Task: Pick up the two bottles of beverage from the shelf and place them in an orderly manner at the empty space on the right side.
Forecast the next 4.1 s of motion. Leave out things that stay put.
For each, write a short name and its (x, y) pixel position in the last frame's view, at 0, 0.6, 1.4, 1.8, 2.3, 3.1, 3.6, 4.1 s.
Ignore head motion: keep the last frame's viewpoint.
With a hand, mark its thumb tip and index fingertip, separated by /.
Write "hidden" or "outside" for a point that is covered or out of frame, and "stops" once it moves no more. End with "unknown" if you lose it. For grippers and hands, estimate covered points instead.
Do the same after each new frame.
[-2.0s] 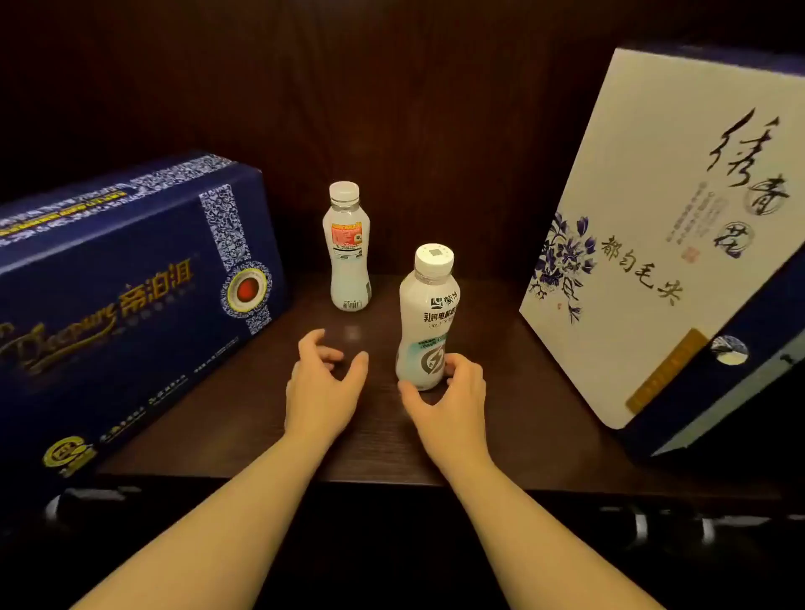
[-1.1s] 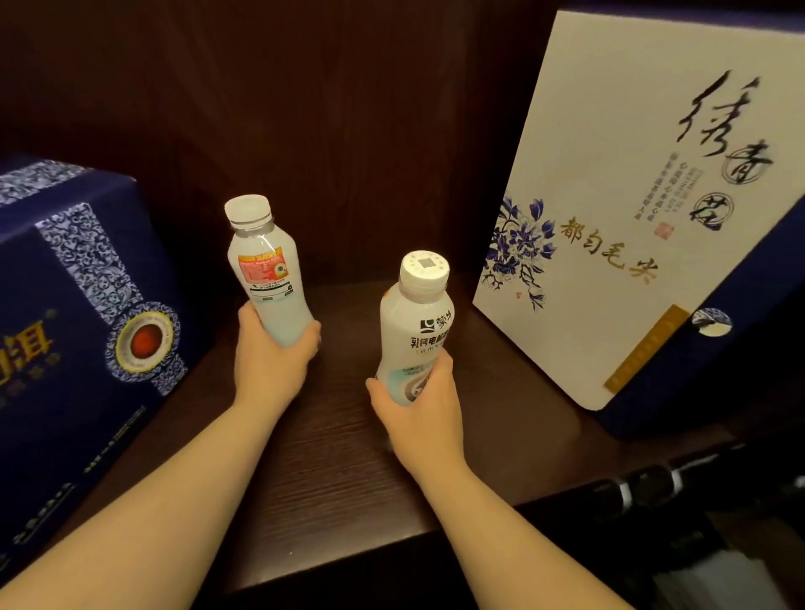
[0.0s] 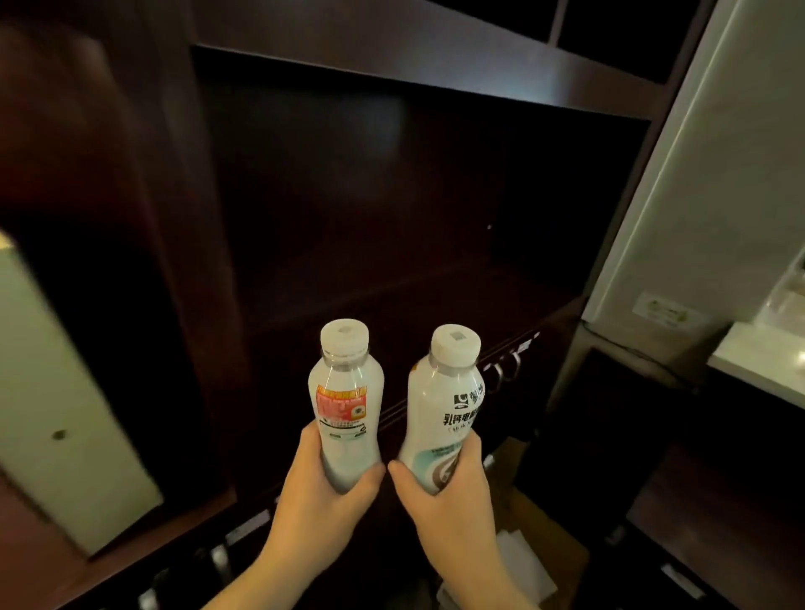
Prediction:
white drink bottle: (347, 409) (439, 292) (447, 294) (444, 293) (445, 295) (450, 299) (449, 302) (457, 309)
white drink bottle: (443, 410) (485, 295) (477, 298) (476, 296) (478, 303) stops
left hand: (385, 476)/(354, 430) (453, 335)/(429, 309) (453, 322)/(432, 309) (457, 321)/(422, 306) (455, 324)/(428, 312) (465, 330)/(426, 314) (458, 334)/(426, 316) (464, 343)/(437, 325)
right hand: (384, 480)/(435, 420) (461, 327)/(482, 303) (464, 324)/(473, 308) (468, 326)/(472, 306) (469, 337)/(473, 316) stops

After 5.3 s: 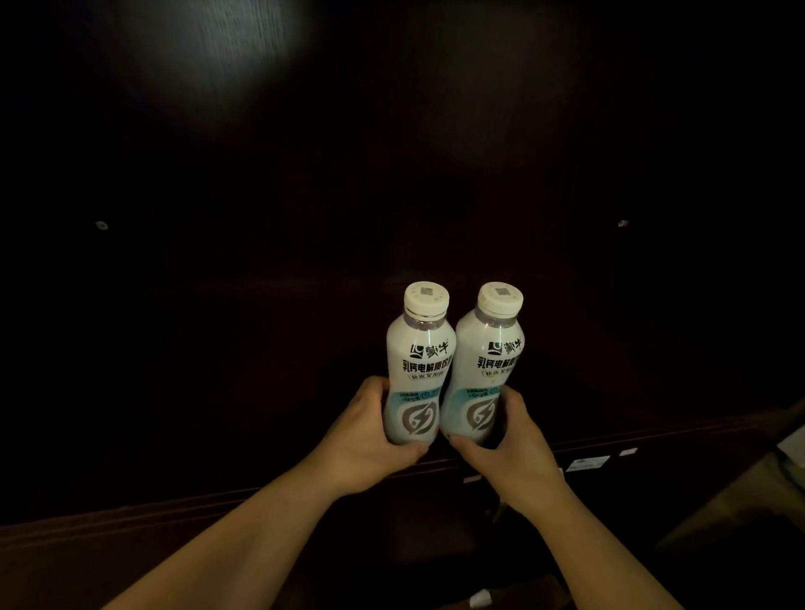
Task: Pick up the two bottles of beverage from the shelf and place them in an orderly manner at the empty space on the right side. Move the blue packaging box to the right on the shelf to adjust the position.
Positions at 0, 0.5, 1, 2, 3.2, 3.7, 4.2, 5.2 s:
white drink bottle: (419, 365) (418, 363) (416, 363) (416, 364) (356, 391) hidden hidden hidden
white drink bottle: (485, 362) (486, 363) (483, 363) (483, 363) (386, 441) hidden hidden hidden
left hand: (428, 446)/(404, 386) (427, 444)/(405, 381) (428, 447)/(406, 381) (430, 452)/(405, 376) outside unknown
right hand: (448, 443)/(479, 381) (449, 447)/(481, 387) (447, 447)/(478, 383) (445, 445)/(479, 380) outside unknown

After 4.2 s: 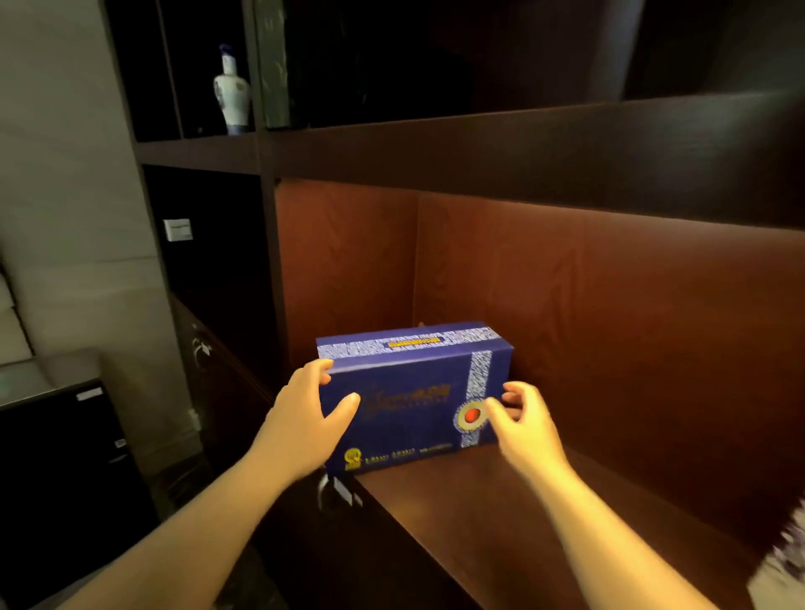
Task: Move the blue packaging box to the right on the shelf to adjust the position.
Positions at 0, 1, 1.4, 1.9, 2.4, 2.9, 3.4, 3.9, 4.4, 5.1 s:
blue packaging box: (410, 400) (410, 402) (414, 419) (410, 422) stops
left hand: (355, 398)/(331, 365) (349, 324)/(364, 338) (355, 327)/(366, 333) (352, 337)/(366, 345) (353, 338)/(369, 346) (349, 338)/(365, 345) (334, 340)/(350, 350) (322, 335)/(356, 353) stops
right hand: (485, 406)/(496, 391) (527, 375)/(518, 378) (541, 427)/(551, 423) (525, 436)/(553, 432) (520, 443)/(547, 436) (516, 447)/(543, 437) (519, 449)/(536, 440) (512, 456)/(513, 445) (499, 450)/(511, 441) (502, 447)/(503, 436)

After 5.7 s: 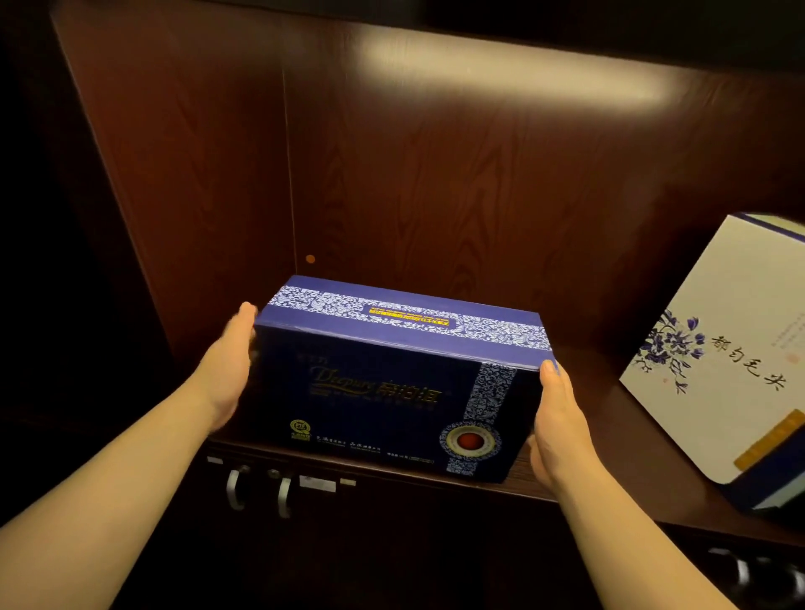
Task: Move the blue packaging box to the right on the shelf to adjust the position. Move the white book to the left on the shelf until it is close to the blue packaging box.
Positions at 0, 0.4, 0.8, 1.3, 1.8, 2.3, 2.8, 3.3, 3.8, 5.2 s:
blue packaging box: (396, 380) (428, 387) stops
white book-shaped box with blue flowers: (738, 358) (738, 358) (738, 358) (750, 365) (696, 362) (665, 370) (676, 386) (673, 386) (645, 385) (646, 390)
left hand: (249, 300)/(284, 307) (490, 266)/(493, 251) (693, 231)/(682, 236) (727, 212)/(719, 229) (685, 213)/(661, 220) (637, 258)/(608, 237) (638, 287)/(618, 263) (636, 310)/(610, 262) (510, 383)/(521, 296) (599, 385)/(575, 315)
right hand: (542, 362)/(533, 348) (653, 385)/(656, 373) outside outside outside outside outside outside outside/(764, 363) outside/(772, 378)

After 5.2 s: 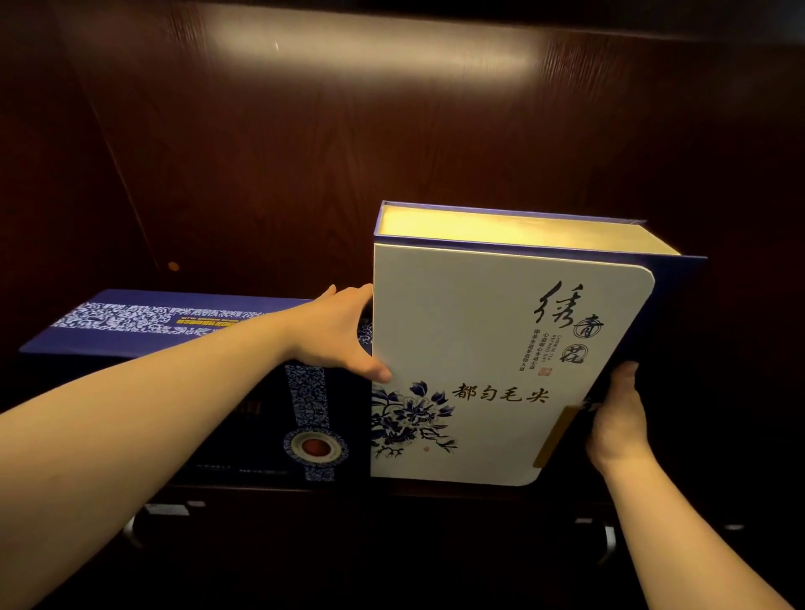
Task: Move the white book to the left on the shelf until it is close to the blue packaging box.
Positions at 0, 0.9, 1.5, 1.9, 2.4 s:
left hand: (393, 373)/(397, 300) (300, 383)/(329, 287) (301, 384)/(329, 289) (305, 386)/(331, 292) (307, 389)/(330, 286)

